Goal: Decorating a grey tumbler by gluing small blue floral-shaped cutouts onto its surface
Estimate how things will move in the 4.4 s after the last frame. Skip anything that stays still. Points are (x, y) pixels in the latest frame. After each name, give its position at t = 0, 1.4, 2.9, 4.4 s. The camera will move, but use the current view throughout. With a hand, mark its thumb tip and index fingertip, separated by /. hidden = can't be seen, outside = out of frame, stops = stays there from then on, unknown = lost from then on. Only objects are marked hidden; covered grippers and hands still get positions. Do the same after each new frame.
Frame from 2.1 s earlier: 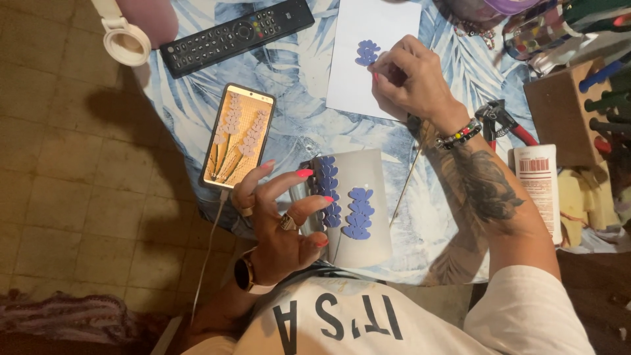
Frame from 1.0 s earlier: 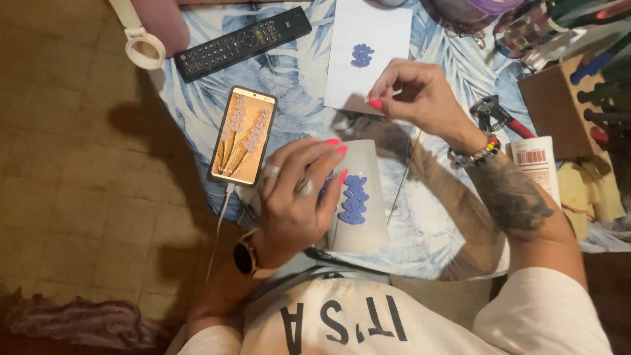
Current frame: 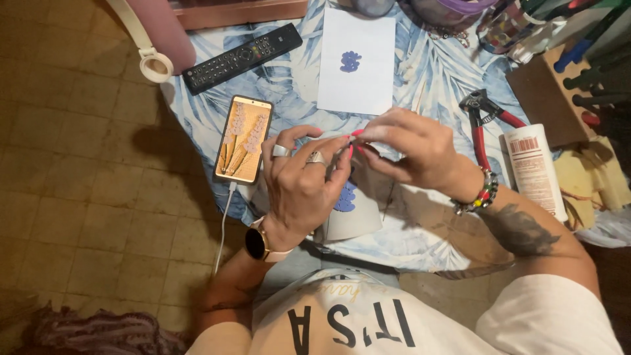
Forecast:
small blue petal cutout: (352, 140) (344, 147) (343, 154) (344, 158)
left hand: (345, 147)/(344, 141) (341, 152)/(344, 147) (313, 175)/(315, 163) (314, 177)/(316, 165)
right hand: (360, 148)/(360, 139) (356, 151)/(358, 146) (358, 155)/(350, 152) (357, 158)/(351, 156)

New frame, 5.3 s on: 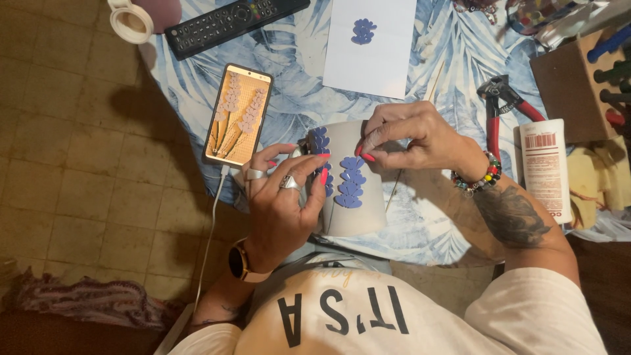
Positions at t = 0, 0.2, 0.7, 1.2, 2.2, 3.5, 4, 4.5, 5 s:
left hand: (321, 173)/(325, 160) (322, 173)/(326, 160) (322, 172)/(325, 159) (321, 173)/(325, 158) (363, 345)/(364, 272) outside (332, 319)/(336, 267) (315, 273)/(319, 205) (318, 237)/(321, 172)
right hand: (368, 153)/(360, 150) (373, 151)/(365, 145) (372, 152)/(364, 149) (374, 153)/(363, 149) (435, 314)/(419, 264) outside/(461, 322) (429, 261)/(405, 199) (379, 195)/(364, 167) (391, 199)/(360, 164)

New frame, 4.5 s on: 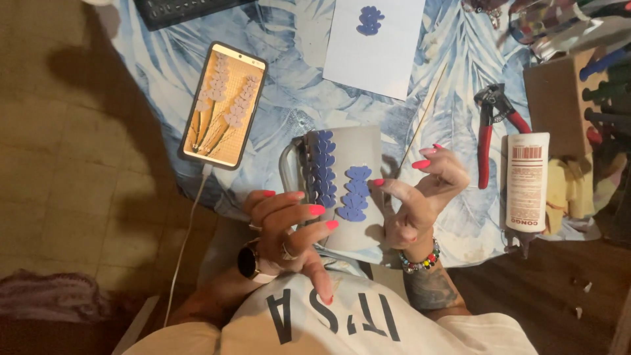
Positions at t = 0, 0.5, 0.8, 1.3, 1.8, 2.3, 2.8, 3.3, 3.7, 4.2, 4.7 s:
thin wooden skewer: (426, 108) (426, 108) (426, 108) (420, 128) (439, 148) (429, 134) (444, 131) (447, 167) stops
left hand: (326, 305)/(328, 225) (331, 266)/(331, 186) (348, 252)/(341, 176) (354, 267)/(341, 187) (374, 258)/(352, 182) (357, 264)/(340, 186) (354, 265)/(338, 187) (332, 263)/(331, 179) (315, 259)/(317, 175) stops
right hand: (401, 220)/(378, 182) (417, 226)/(373, 177) (432, 195)/(405, 166) (399, 194)/(403, 200) (412, 205)/(419, 211) (426, 209)/(427, 213) (424, 207)/(428, 212) (413, 67)/(412, 52) (378, 41)/(380, 26) stops

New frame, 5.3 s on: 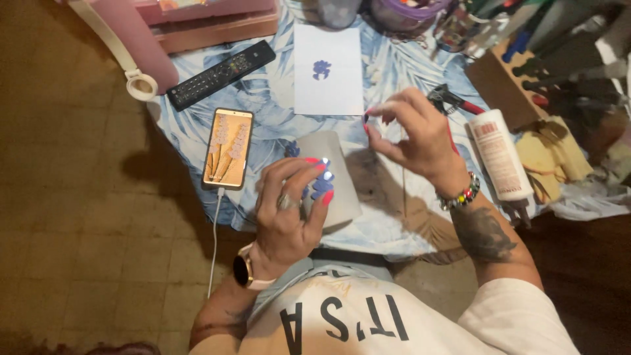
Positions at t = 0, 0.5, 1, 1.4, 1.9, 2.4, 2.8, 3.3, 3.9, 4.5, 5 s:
white glue bottle: (500, 155) (500, 155) (497, 149) (570, 163) (544, 192) (537, 177) (540, 185) (540, 187) (556, 130) (483, 140) (483, 140)
small blue petal cutout: (366, 120) (425, 216) (395, 260) (383, 253) (376, 240) (377, 236) (376, 239) (376, 240) (383, 255) (369, 235) (354, 234)
left hand: (331, 193)/(321, 167) (420, 217)/(419, 215) (391, 265)/(393, 259) (385, 260)/(368, 262) (380, 242)/(358, 254) (367, 239)/(359, 251) (365, 238)/(365, 246) (366, 239)/(363, 251) (388, 257)/(357, 255) (368, 245)/(369, 226) (354, 239)/(357, 224)
right hand: (366, 124)/(370, 111) (430, 207)/(446, 195) (485, 174)/(524, 170) (552, 199)/(571, 195) (528, 241)/(546, 190) (509, 227)/(528, 178) (513, 236)/(545, 186) (507, 236)/(554, 194) (523, 185)/(549, 156) (401, 240)/(416, 231) (363, 259)/(357, 252)

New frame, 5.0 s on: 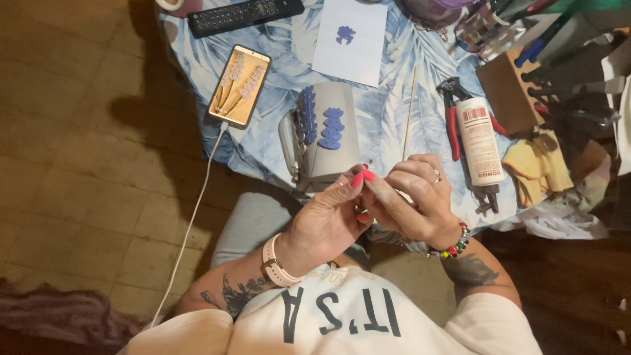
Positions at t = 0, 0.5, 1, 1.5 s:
small blue petal cutout: (364, 170) (354, 113) (332, 91) (331, 89)
left hand: (360, 178)/(363, 170) (318, 177)/(326, 140) (327, 127)/(320, 75) (333, 122)/(324, 77)
right hand: (372, 189)/(367, 179) (361, 118)/(361, 107) (339, 97)/(336, 86) (345, 90)/(338, 86)

